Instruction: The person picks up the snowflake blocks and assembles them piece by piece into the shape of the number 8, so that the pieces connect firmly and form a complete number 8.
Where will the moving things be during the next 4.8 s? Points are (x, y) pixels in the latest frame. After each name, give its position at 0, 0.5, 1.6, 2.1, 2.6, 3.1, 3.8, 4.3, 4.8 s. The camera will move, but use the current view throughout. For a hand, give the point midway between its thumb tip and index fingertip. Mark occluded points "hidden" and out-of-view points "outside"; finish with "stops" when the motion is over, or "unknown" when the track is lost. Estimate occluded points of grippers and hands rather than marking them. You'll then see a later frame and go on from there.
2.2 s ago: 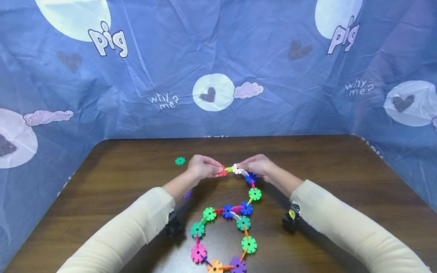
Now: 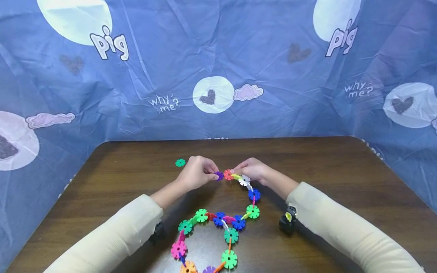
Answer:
multicolored snowflake block assembly: (229, 221) (229, 221) (219, 220) (221, 217) (221, 217) (221, 217) (216, 217) stops
purple snowflake block: (219, 176) (221, 176) (227, 174) (231, 174) (231, 174) (230, 174) (229, 174) (229, 178) (232, 178)
red snowflake block: hidden hidden hidden (201, 171) (204, 173) (219, 175) (221, 174) (221, 179) (225, 177)
left hand: (216, 174) (217, 176) (217, 168) (198, 170) (201, 169) (216, 172) (218, 171) (219, 173) (206, 169)

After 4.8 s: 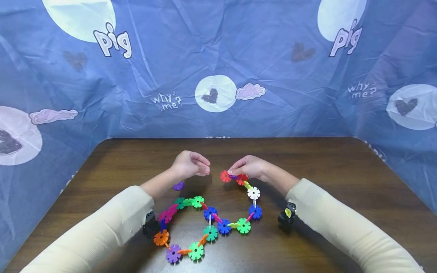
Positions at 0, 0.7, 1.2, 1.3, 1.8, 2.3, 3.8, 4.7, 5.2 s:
multicolored snowflake block assembly: (217, 219) (217, 218) (217, 215) (217, 216) (212, 215) (204, 211) (204, 206) stops
purple snowflake block: (179, 186) (180, 185) (198, 177) (205, 176) (219, 176) (222, 174) (225, 174) stops
light green snowflake block: hidden (200, 168) (200, 168) hidden hidden hidden (201, 168) (215, 175) (216, 175)
left hand: (207, 168) (179, 181) (196, 173) (202, 173) (216, 174) (218, 171) (200, 166) (212, 171) (214, 171)

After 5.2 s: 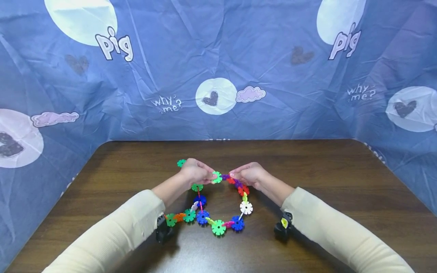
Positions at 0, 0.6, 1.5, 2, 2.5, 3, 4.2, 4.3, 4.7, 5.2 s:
multicolored snowflake block assembly: (201, 209) (201, 209) (201, 209) (200, 208) (201, 208) (198, 204) (192, 195) (192, 194) stops
purple snowflake block: (238, 184) (239, 186) (241, 186) (241, 187) (242, 187) (242, 188) (234, 196) stops
teal green snowflake block: (182, 163) (182, 163) (183, 163) (191, 163) (211, 180) (214, 179) (211, 176) (212, 175) (213, 177) (211, 181)
left hand: (214, 173) (214, 172) (182, 162) (190, 162) (209, 178) (211, 177) (211, 175) (210, 176) (204, 171) (196, 182)
right hand: (228, 173) (219, 171) (220, 172) (220, 173) (222, 171) (222, 171) (219, 175) (219, 174) (222, 171) (219, 175)

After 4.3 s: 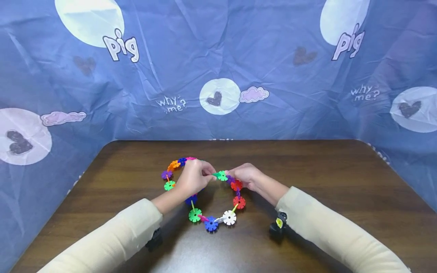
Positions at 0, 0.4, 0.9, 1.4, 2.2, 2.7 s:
purple snowflake block: (238, 194) (240, 192) (238, 194) (235, 198) (233, 204) (236, 204)
red snowflake block: (236, 186) (238, 183) (236, 186) (233, 190) (233, 196) (235, 196)
purple snowflake block: (231, 179) (233, 177) (230, 181) (228, 185) (227, 189) (229, 189)
light green snowflake block: (223, 176) (224, 174) (222, 178) (220, 182) stops
teal green snowflake block: (216, 174) (216, 176) (214, 180) (212, 184) stops
left hand: (214, 175) (207, 170) (200, 181) (201, 181) (205, 182) (206, 181)

